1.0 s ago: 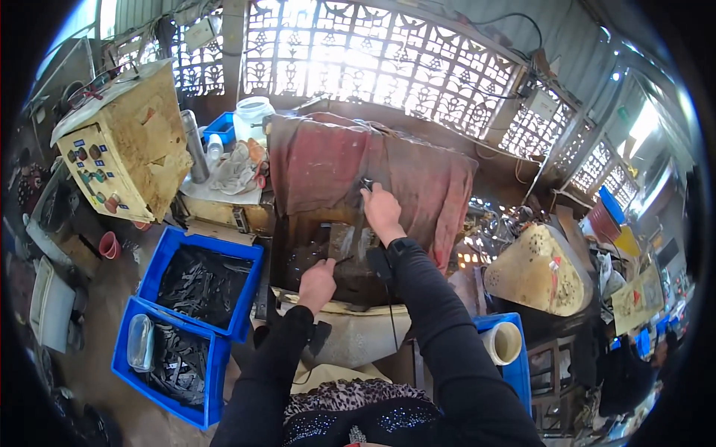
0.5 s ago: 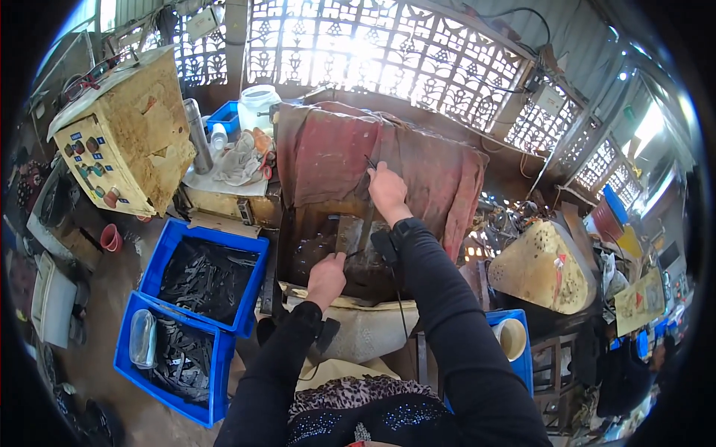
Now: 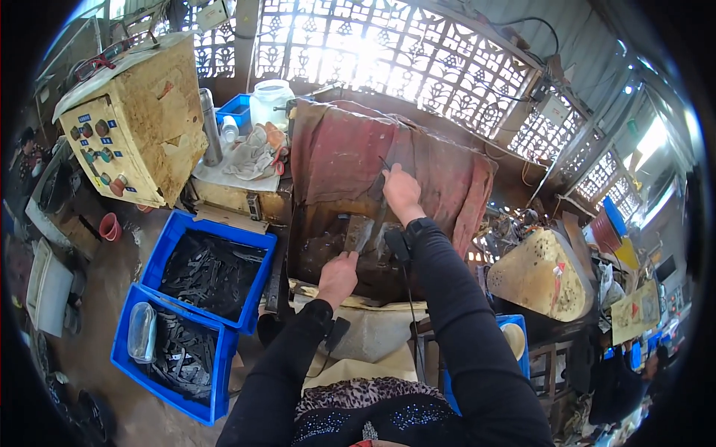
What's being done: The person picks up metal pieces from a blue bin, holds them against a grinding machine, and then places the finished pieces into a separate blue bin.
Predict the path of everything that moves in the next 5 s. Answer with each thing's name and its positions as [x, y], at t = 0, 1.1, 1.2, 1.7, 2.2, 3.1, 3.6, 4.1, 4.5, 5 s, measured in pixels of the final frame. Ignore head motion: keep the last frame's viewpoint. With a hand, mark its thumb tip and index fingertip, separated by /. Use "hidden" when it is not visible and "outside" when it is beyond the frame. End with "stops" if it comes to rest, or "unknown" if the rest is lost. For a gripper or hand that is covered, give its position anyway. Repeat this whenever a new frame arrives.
hinged metal clamp with lever handle: [371, 239] hidden hidden hidden hidden [382, 278] [378, 281] stops
thin dark metal strip: [385, 165] [375, 161] [373, 161] [374, 161] [369, 161] [362, 325] [365, 336] [413, 288] [399, 274] [420, 260]
thin dark metal strip: hidden hidden hidden hidden hidden hidden [339, 250] [348, 244] [370, 262] [359, 248]
left hand: [350, 267]/[353, 262] [341, 263]/[348, 254] [340, 264]/[347, 254] [338, 268]/[351, 249] [332, 265]/[344, 256] [326, 257]/[332, 251] [327, 258]/[328, 258] [330, 258]/[325, 259] [371, 282]/[364, 283] [350, 272]/[357, 256]
right hand: [385, 173]/[395, 176] [384, 170]/[383, 172] [383, 171]/[382, 173] [384, 172]/[384, 173] [382, 172]/[379, 173] [375, 331]/[376, 319] [368, 340]/[373, 327] [404, 290]/[401, 285] [393, 268]/[393, 262] [409, 268]/[408, 264]

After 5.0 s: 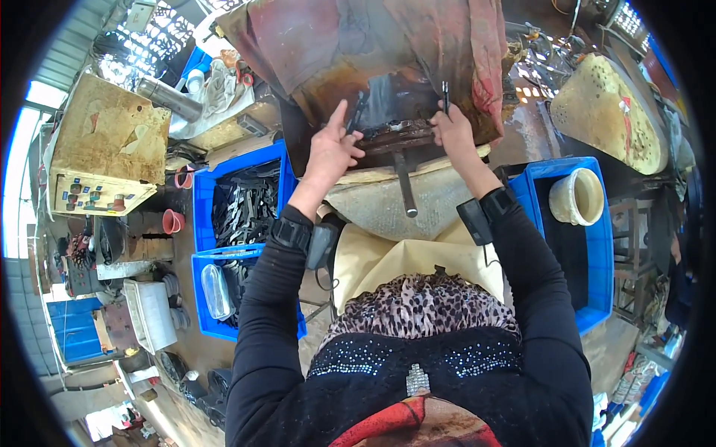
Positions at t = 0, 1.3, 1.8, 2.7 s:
hinged metal clamp with lever handle: [397, 145] [397, 145] [397, 145] [380, 97]
thin dark metal strip: [356, 114] [377, 133] [375, 129] hidden
left hand: [357, 146]/[360, 124] [359, 142]/[371, 134] [357, 149]/[371, 133] [368, 40]/[362, 32]
right hand: [434, 116]/[433, 111] [443, 130]/[445, 116] stops

